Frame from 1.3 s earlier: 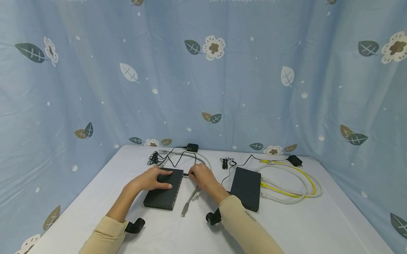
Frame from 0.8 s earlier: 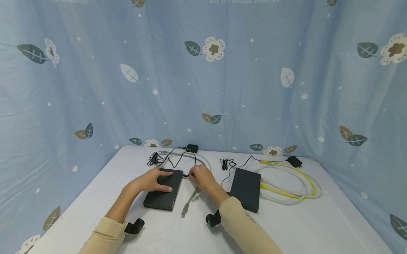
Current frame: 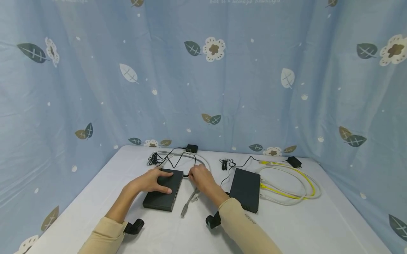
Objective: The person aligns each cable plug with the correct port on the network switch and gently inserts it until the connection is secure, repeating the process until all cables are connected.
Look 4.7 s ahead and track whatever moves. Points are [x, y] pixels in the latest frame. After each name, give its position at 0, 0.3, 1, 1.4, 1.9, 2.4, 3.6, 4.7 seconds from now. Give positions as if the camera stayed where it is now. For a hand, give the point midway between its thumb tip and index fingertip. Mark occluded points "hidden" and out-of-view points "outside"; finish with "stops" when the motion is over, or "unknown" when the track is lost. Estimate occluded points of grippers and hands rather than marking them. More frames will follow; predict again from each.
right hand: [187, 178] [187, 178] [186, 178] [187, 178] [191, 181] [193, 189] [189, 198] [196, 188]

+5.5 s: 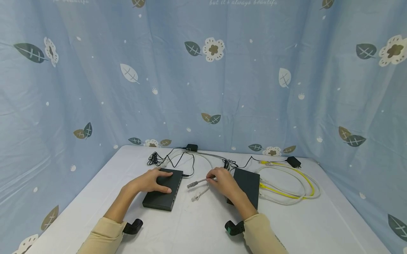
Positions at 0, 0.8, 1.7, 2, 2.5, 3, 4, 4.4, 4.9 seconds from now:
right hand: [205, 181] [196, 193] [194, 191] [196, 192] [196, 192] [196, 189] [191, 181] [191, 183] [189, 184]

